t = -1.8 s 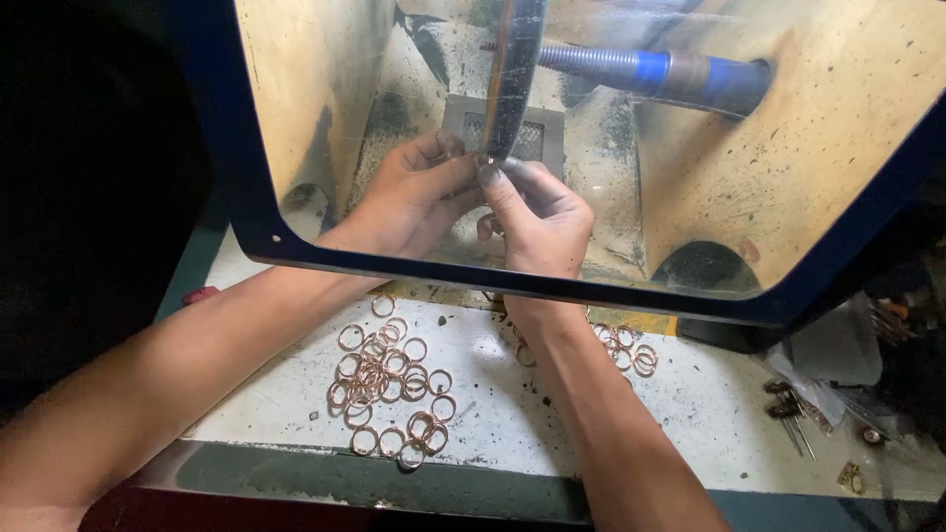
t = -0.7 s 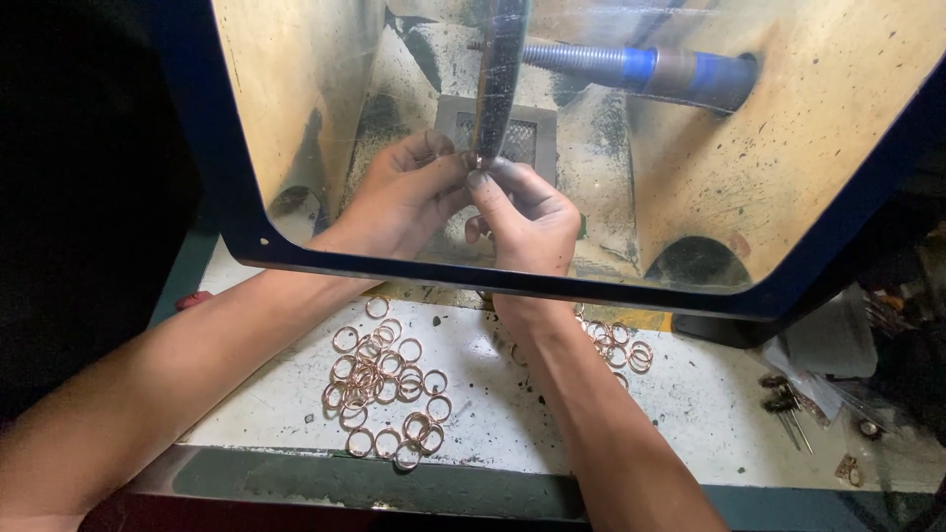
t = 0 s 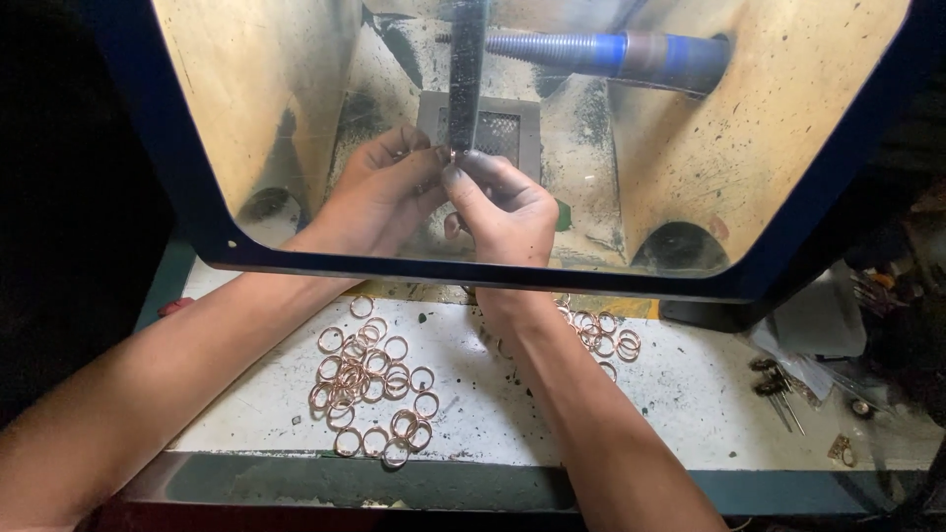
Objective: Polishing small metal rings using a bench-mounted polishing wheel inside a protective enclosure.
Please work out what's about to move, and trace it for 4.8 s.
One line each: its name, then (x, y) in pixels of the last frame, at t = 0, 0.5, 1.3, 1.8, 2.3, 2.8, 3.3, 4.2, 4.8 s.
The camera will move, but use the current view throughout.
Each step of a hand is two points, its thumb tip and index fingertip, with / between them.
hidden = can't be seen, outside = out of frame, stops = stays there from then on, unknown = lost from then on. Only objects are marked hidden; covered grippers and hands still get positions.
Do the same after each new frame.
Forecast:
left hand: (453, 151)/(436, 153) (455, 154)/(438, 152) (450, 156)/(436, 157) (453, 155)/(438, 151) (439, 156)/(410, 156) (439, 174)/(403, 189) (440, 153)/(398, 155) (451, 149)/(433, 148) (450, 156)/(429, 154)

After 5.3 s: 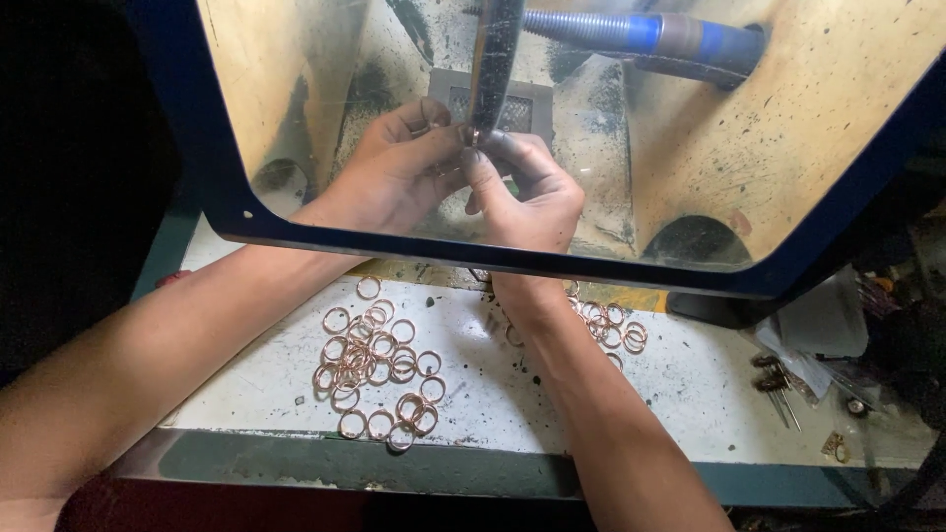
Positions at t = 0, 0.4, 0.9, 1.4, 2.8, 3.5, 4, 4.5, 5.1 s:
left hand: (476, 132)/(452, 130) (462, 136)/(445, 135) (466, 133)/(451, 142) (464, 134)/(449, 135) (460, 133)/(443, 133) (466, 136)/(446, 137) (465, 134)/(448, 136) (460, 131)/(441, 135) (464, 151)/(428, 171)

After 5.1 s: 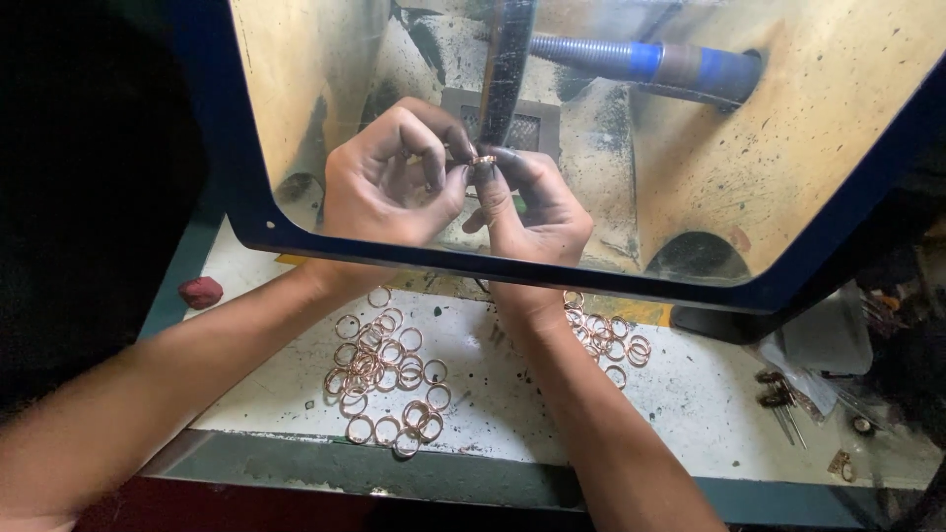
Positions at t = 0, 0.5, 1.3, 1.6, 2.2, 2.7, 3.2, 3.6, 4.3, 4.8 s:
left hand: (470, 167)/(436, 185) (473, 151)/(444, 142) (478, 148)/(458, 143) stops

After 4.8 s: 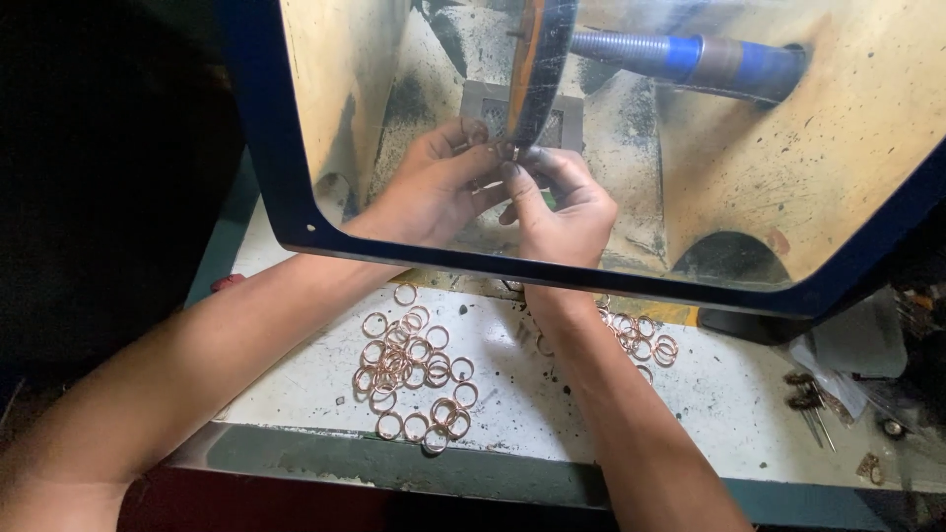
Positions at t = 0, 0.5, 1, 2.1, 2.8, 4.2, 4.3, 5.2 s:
left hand: (508, 152)/(486, 146) (510, 152)/(489, 147) (511, 154)/(488, 146) (506, 154)/(487, 147) (509, 152)/(491, 146) (487, 158)/(463, 156) stops
right hand: (509, 162)/(514, 153) (517, 151)/(516, 154) (516, 139)/(513, 149) (501, 151)/(512, 150) (518, 145)/(520, 149) (566, 269)/(584, 310) (595, 307)/(558, 307) (422, 286)/(417, 266)

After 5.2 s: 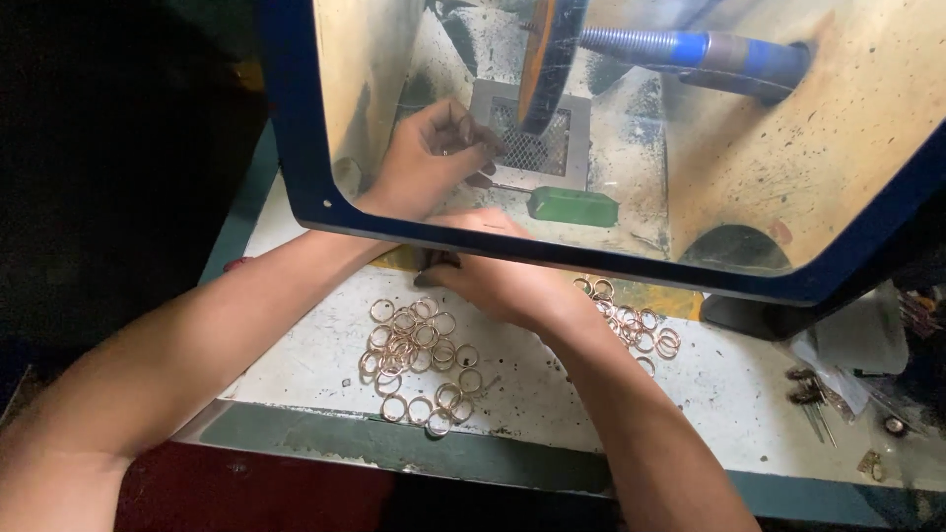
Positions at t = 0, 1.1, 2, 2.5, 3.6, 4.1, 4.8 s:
rose-gold metal ring: hidden (475, 157) (477, 145) (479, 144) (518, 141) (511, 146) (510, 146)
green polishing compound bar: (572, 207) (546, 205) (514, 182) (539, 169) (610, 216) stops
left hand: (493, 152)/(473, 147) (482, 137)/(472, 132) (481, 135)/(480, 113) (478, 141)/(482, 118) (514, 127)/(508, 111) (508, 143)/(505, 132) (507, 145)/(504, 128)
right hand: (430, 275)/(425, 256) (536, 213)/(543, 205) (504, 154)/(527, 131) (528, 156)/(545, 129) (499, 142)/(496, 128) (511, 161)/(511, 141) (515, 162)/(515, 140)

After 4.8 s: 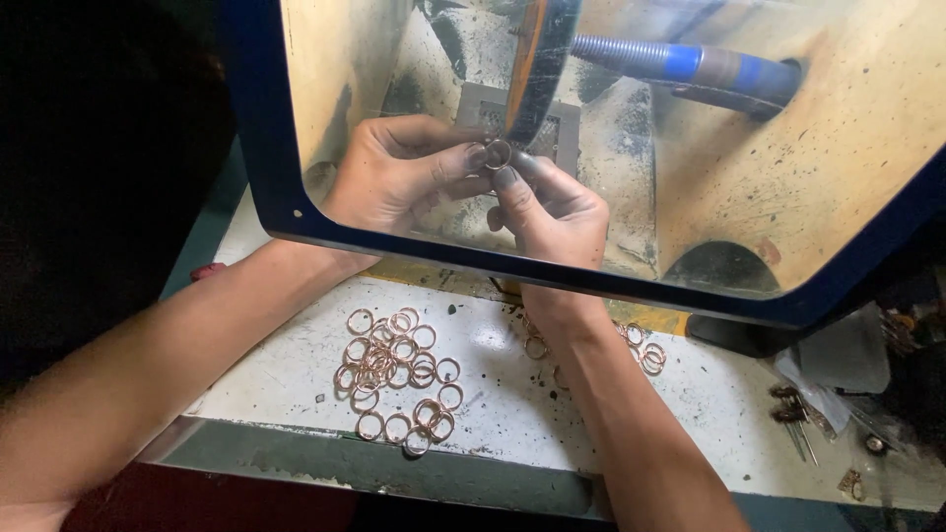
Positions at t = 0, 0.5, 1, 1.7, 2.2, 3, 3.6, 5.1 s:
left hand: (492, 153)/(490, 135) (493, 147)/(482, 129) (482, 162)/(477, 151) (493, 148)/(480, 121) (491, 156)/(479, 153) (476, 162)/(490, 136) (508, 166)/(500, 146) (498, 147)/(483, 130)
right hand: (500, 170)/(502, 148) (504, 156)/(501, 136) (505, 174)/(501, 157) (501, 157)/(495, 136) (511, 168)/(498, 152) (499, 171)/(491, 166) (519, 159)/(518, 154) (508, 161)/(504, 137)

